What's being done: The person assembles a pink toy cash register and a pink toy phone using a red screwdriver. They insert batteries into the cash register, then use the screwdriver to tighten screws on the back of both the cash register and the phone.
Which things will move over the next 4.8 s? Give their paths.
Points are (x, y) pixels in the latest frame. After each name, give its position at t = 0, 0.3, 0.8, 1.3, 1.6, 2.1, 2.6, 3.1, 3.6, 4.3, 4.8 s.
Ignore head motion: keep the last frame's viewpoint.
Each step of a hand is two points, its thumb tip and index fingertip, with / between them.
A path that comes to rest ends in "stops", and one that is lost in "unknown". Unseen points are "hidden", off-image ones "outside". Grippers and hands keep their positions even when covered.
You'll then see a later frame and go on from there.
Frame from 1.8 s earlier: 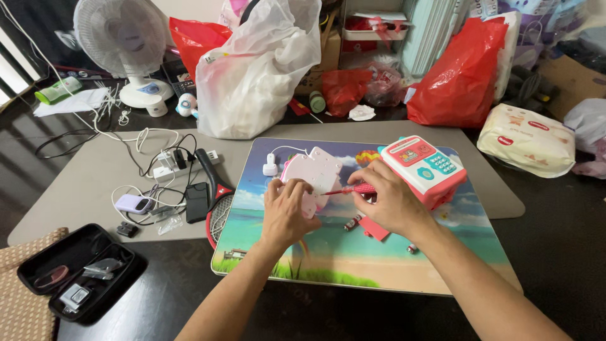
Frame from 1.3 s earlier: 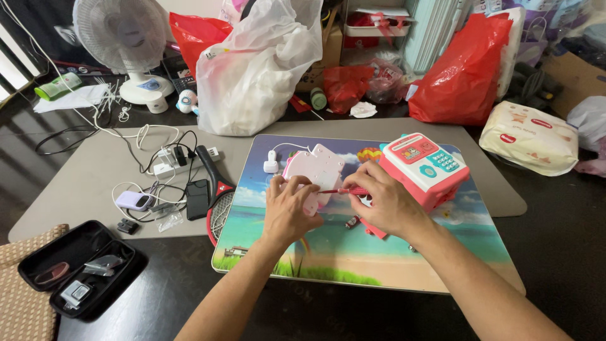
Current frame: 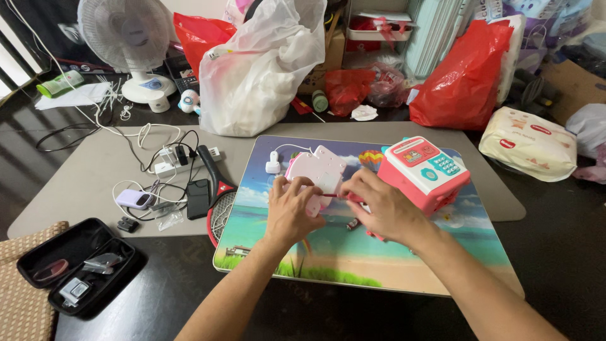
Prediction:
pink toy cash register: (316, 177) (316, 177) (316, 177) (318, 178) (311, 185) (294, 172) (259, 171) (235, 178) (249, 182) (259, 177) (262, 178)
red screwdriver: (345, 197) (338, 197) (342, 188) (345, 189) (363, 159) (365, 170) (336, 161) (276, 154) (312, 151) (307, 155) (300, 161)
white corded toy scanner: (273, 164) (273, 164) (273, 164) (273, 164) (273, 164) (273, 164) (272, 162) (271, 161) (303, 153) (290, 167) (295, 174)
left hand: (317, 219)/(319, 193) (318, 220)/(321, 195) (320, 224)/(323, 197) (319, 224)/(326, 194) (303, 195)/(295, 173) (262, 176)/(287, 177) (224, 179)/(252, 176) (202, 190)/(232, 185) (215, 186)/(243, 185) (244, 192)/(223, 186) (243, 187)/(222, 179)
right hand: (349, 205)/(345, 194) (351, 207)/(345, 201) (337, 193)/(339, 180) (341, 191)/(347, 173) (373, 160)/(391, 164) (355, 184)/(358, 192) (334, 170)/(340, 178) (283, 166)/(276, 152) (305, 162)/(309, 165) (298, 168)/(299, 169) (298, 174)/(306, 168)

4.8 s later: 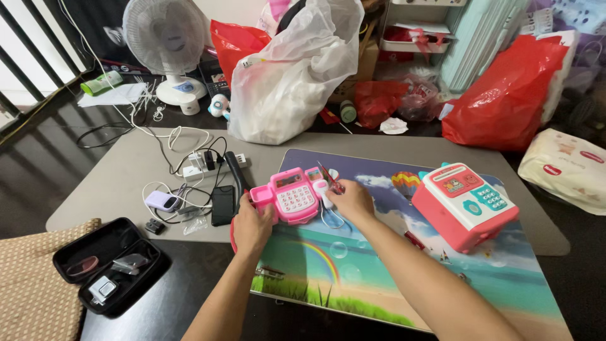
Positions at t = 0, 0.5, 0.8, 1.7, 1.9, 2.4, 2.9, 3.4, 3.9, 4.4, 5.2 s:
pink toy cash register: (290, 197) (298, 195) (298, 196) (300, 187) (310, 182) (316, 167) (310, 168) stops
red screwdriver: (329, 179) (326, 197) (328, 196) (394, 188) (405, 199) (435, 196) (536, 190) (510, 198) (492, 164) (424, 168) (422, 214)
coral and white keypad toy: (464, 206) (464, 206) (464, 206) (464, 206) (464, 206) (464, 206) (462, 202) (447, 193) (428, 164) (377, 182) (356, 198)
white corded toy scanner: (323, 192) (329, 192) (338, 184) (338, 184) (338, 184) (338, 184) (338, 184) (338, 184) (338, 184) hidden hidden
left hand: (270, 204)/(249, 193) (276, 202)/(264, 190) (277, 203)/(265, 191) (317, 211)/(294, 181) (318, 209)/(302, 177) (324, 192)/(323, 165) (500, 251)/(453, 192) (459, 225)/(432, 193) (455, 209)/(409, 151) (387, 222)/(349, 162) (365, 235)/(328, 172)
right hand: (326, 193)/(334, 187) (332, 207)/(331, 189) (332, 206)/(330, 189) (397, 209)/(396, 202) (409, 218)/(405, 210) (432, 209)/(432, 208) (523, 196)/(520, 198) (499, 208)/(487, 205) (478, 180)/(469, 170) (420, 190)/(413, 172) (415, 221)/(418, 218)

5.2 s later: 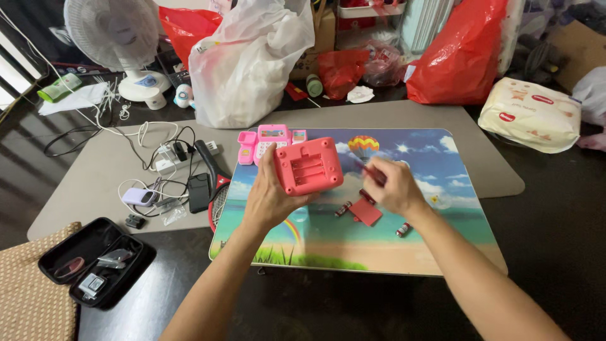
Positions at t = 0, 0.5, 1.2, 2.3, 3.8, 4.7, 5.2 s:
red screwdriver: (369, 172) (339, 218) (349, 196) (340, 148) (375, 175) (401, 135) (315, 183)
coral and white keypad toy: (309, 167) (312, 167) (312, 164) (319, 165) stops
red AA battery: (342, 209) (341, 211) (340, 183) (329, 157) (318, 161) stops
red AA battery: (366, 197) (366, 197) (366, 197) (366, 197) (366, 197) (381, 153) (324, 174)
left hand: (316, 199)/(271, 144) (318, 200)/(274, 144) (319, 196)/(274, 145) (324, 197)/(280, 145) (326, 194)/(281, 146) stops
right hand: (363, 180)/(366, 177) (348, 218)/(339, 206) (352, 198)/(340, 178) (329, 159)/(344, 157) (372, 189)/(376, 185) (383, 150)/(389, 144) (327, 187)/(319, 173)

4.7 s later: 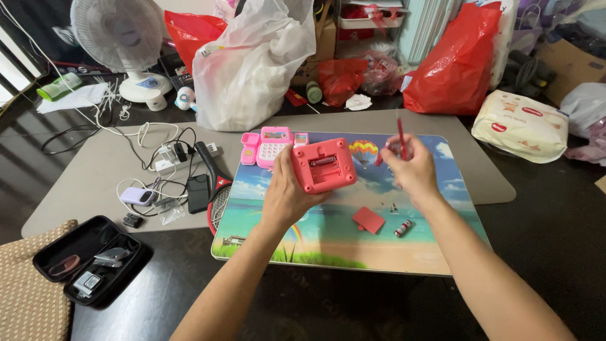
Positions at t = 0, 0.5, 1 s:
red screwdriver: (401, 138) (319, 180) (323, 175)
red AA battery: (382, 155) (328, 173) (327, 171)
right hand: (384, 152)/(390, 147) (330, 185)/(323, 171) (323, 182)/(325, 171)

